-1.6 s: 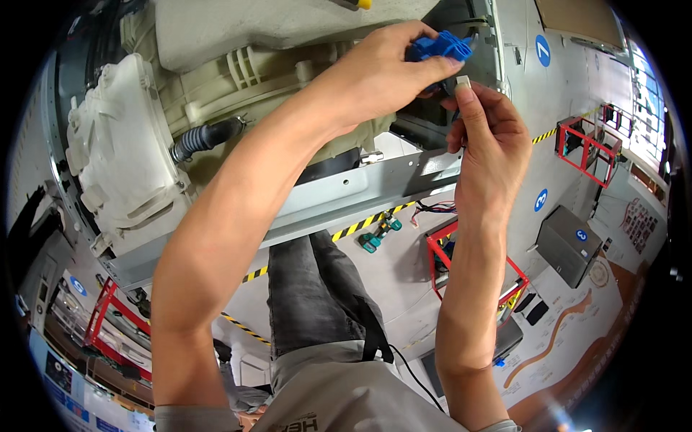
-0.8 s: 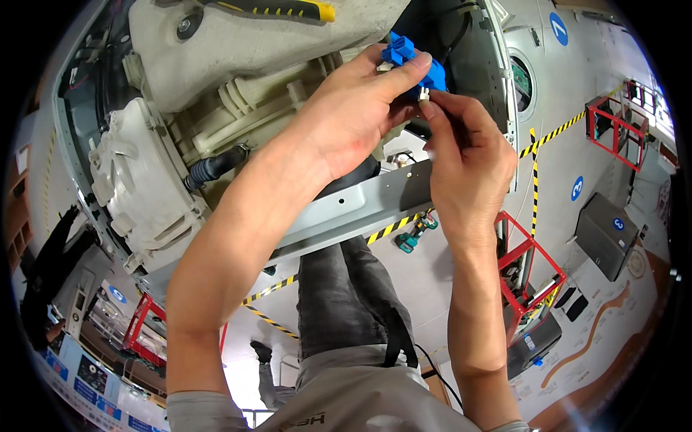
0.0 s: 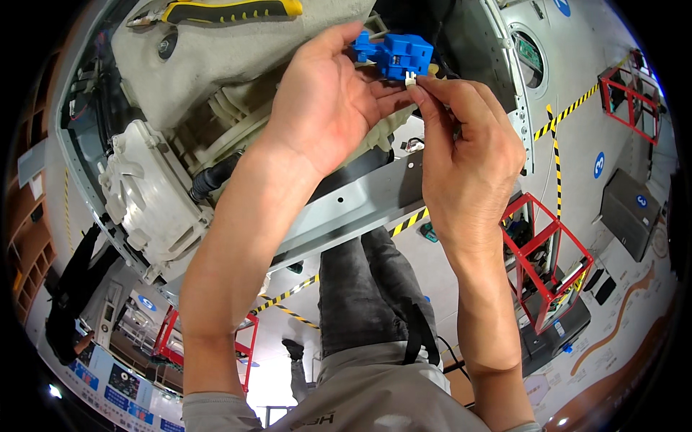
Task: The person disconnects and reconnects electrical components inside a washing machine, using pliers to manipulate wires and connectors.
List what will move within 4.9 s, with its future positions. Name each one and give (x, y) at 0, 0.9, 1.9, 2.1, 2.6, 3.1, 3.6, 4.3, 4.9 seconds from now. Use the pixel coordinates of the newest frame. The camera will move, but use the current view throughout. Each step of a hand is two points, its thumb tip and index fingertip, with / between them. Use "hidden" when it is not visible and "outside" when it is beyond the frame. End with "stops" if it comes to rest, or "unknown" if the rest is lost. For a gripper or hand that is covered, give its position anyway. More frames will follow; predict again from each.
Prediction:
blue plastic pressure switch: (397, 54) (376, 54) (383, 50) (385, 50) (391, 49) (394, 50) (383, 50) (390, 51) (394, 50)
black wire harness with white connector: (411, 81) (395, 69) (392, 61) (393, 62) (396, 60) (398, 61) (390, 67) (393, 65) (399, 62)
left hand: (354, 21)/(402, 39) (334, 38)/(382, 45) (346, 30)/(382, 38) (350, 29)/(383, 38) (355, 26)/(386, 38) (357, 25)/(391, 39) (349, 29)/(381, 39) (351, 29)/(388, 39) (357, 25)/(390, 40)
right hand: (423, 90)/(429, 85) (411, 73)/(416, 70) (404, 57)/(410, 58) (404, 58)/(411, 61) (412, 52)/(411, 18) (403, 60)/(406, 36) (408, 76)/(414, 65) (405, 69)/(412, 62) (406, 61)/(422, 45)

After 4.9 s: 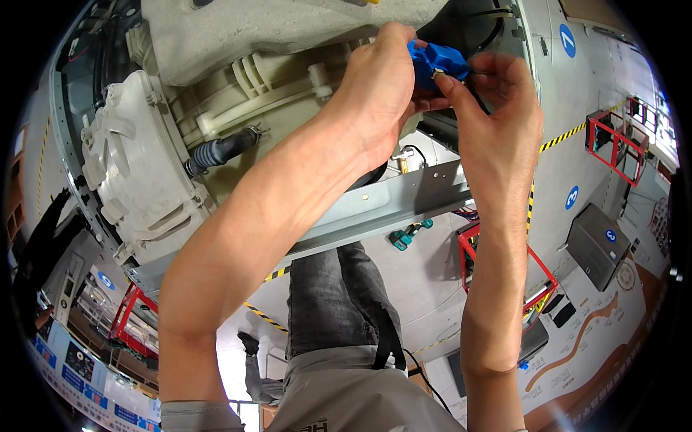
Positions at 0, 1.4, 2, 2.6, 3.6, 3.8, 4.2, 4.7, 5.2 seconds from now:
blue plastic pressure switch: (439, 64) (452, 65) (431, 36) (415, 56) (484, 37) (487, 31) (493, 37) (487, 38) (485, 39)
black wire harness with white connector: (439, 76) (463, 143) (446, 149) (531, 155) (460, 75) (439, 119) (447, 116) (444, 121) (440, 125)
left hand: (413, 30)/(437, 53) (481, 100)/(448, 48) (449, 45)/(427, 31) (459, 72)/(415, 49) (492, 63)/(472, 21) (480, 46)/(478, 6) (473, 47)/(495, 21) (467, 52)/(492, 29) (468, 53)/(483, 26)
right hand: (447, 77)/(464, 66) (455, 166)/(476, 146) (442, 208)/(468, 163) (539, 174)/(538, 150) (461, 121)/(478, 80) (469, 138)/(499, 96) (520, 112)/(542, 97) (509, 110)/(529, 100) (508, 111)/(527, 102)

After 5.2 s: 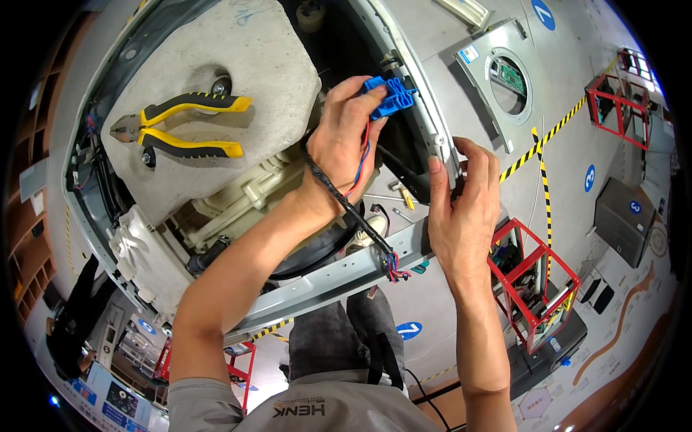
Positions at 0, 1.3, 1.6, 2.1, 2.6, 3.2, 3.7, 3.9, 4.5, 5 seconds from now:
blue plastic pressure switch: (388, 96) (382, 103) (392, 115) (409, 126) (391, 138) (388, 102) (392, 102) (394, 111) (399, 115) (409, 129)
black wire harness with white connector: (353, 211) (349, 206) (348, 239) (356, 228) (387, 233) (405, 214) (399, 216) (398, 219) (397, 220) (403, 222)
left hand: (377, 118)/(377, 86) (360, 98)/(368, 89) (388, 146)/(364, 91) (390, 195)/(382, 116) (373, 167)/(384, 117) (398, 123)/(382, 91) (398, 126)/(384, 88) (400, 125)/(386, 87) (408, 126)/(399, 102) (404, 124)/(403, 105)
right hand: (434, 164)/(459, 143) (433, 165)/(457, 145) (427, 170)/(457, 140) (419, 137)/(438, 111) (389, 157)/(408, 115) (425, 151)/(445, 124) (424, 151)/(443, 118) stops

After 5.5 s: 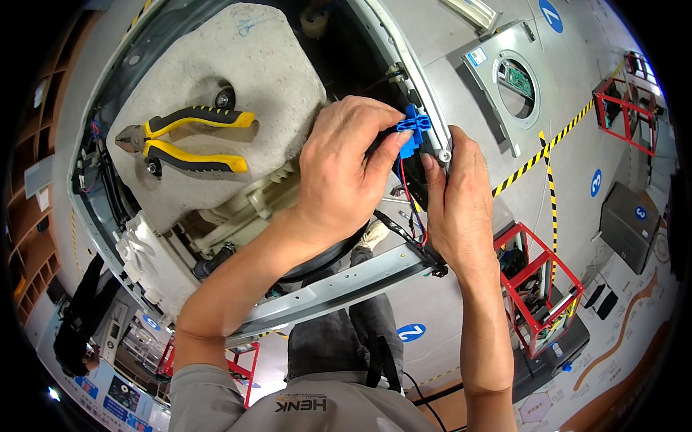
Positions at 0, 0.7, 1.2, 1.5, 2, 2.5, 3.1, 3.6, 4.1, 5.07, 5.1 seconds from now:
blue plastic pressure switch: (411, 130) (401, 108) (400, 106) (397, 108) (393, 132) (385, 168) (407, 146) (393, 145) (385, 151) (389, 105) (389, 105)
black wire harness with white connector: (408, 237) (407, 223) (407, 221) (404, 220) (401, 227) (406, 238) (417, 240) (387, 239) (379, 245) (390, 217) (390, 218)
left hand: (400, 130)/(395, 117) (397, 112)/(390, 99) (392, 111)/(389, 100) (395, 114)/(389, 102) (389, 123)/(393, 109) (387, 136)/(403, 126) (384, 183)/(348, 183) (354, 140)/(350, 116) (376, 166)/(382, 145) (387, 112)/(381, 93) (387, 111)/(381, 93)
right hand: (428, 161)/(449, 129) (424, 161)/(447, 130) (425, 163)/(446, 131) (425, 162)/(445, 131) (428, 159)/(448, 128) (408, 184)/(415, 144) (426, 141)/(441, 130) (407, 144)/(437, 145) (401, 179)/(408, 167) (426, 162)/(452, 141) (426, 162)/(452, 141)

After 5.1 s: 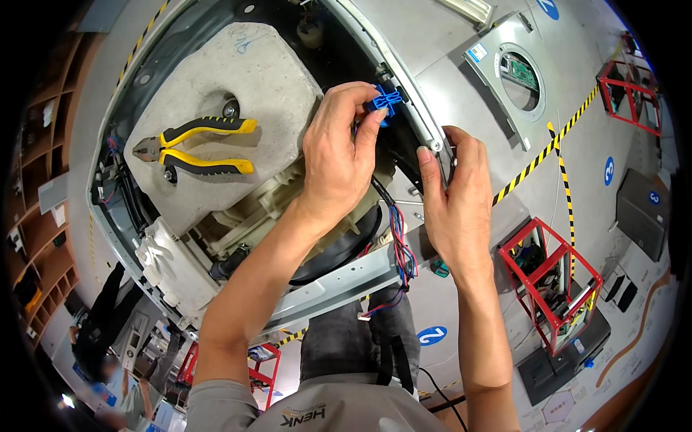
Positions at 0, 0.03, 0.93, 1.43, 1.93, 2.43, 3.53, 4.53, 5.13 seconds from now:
blue plastic pressure switch: (382, 104) (382, 104) (360, 166) (385, 174) (396, 176) (377, 173) (357, 157) (387, 155) (393, 133)
black wire harness with white connector: (391, 211) (391, 211) (386, 246) (383, 260) (392, 261) (386, 257) (401, 247) stops
left hand: (380, 110)/(373, 94) (380, 110)/(373, 93) (371, 179)/(349, 153) (396, 187)/(372, 161) (399, 192)/(384, 173) (394, 184)/(372, 154) (379, 164)/(353, 140) (388, 170)/(385, 145) (389, 140)/(378, 129)
right hand: (423, 155)/(447, 133) (422, 156)/(447, 133) (425, 150)/(451, 129) (435, 147)/(461, 128) (437, 150)/(464, 127) (437, 157)/(457, 130) (455, 223)/(474, 202) (417, 160)/(420, 141) (455, 136)/(462, 122)

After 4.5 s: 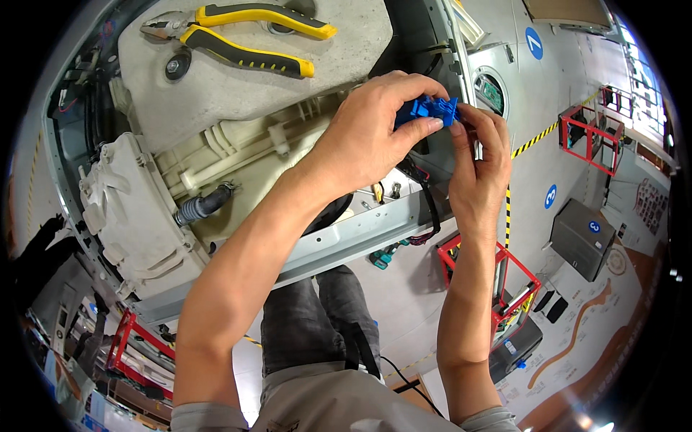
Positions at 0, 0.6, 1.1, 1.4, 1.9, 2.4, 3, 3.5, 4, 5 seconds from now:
blue plastic pressure switch: (429, 111) (443, 94) (441, 76) (442, 75) (439, 79) (436, 87) (439, 84) (442, 81) (443, 79) (442, 75)
black wire harness with white connector: (427, 198) (430, 199) (431, 184) (428, 172) (432, 166) (432, 149) (437, 148) (442, 144) (438, 146) (433, 157)
left hand: (434, 123)/(435, 101) (435, 100)/(432, 87) (435, 82)/(430, 69) (434, 80)/(431, 68) (431, 85)/(431, 72) (429, 92)/(429, 78) (432, 92)/(433, 73) (435, 87)/(435, 69) (434, 86)/(439, 70) (440, 87)/(438, 63)
right hand: (452, 123)/(457, 110) (478, 116)/(476, 109) (478, 111)/(467, 111) (474, 111)/(464, 113) (471, 117)/(462, 116) (465, 121)/(458, 118) (468, 121)/(460, 117) (465, 119)/(457, 117) (461, 120)/(458, 113) (467, 113)/(461, 112)

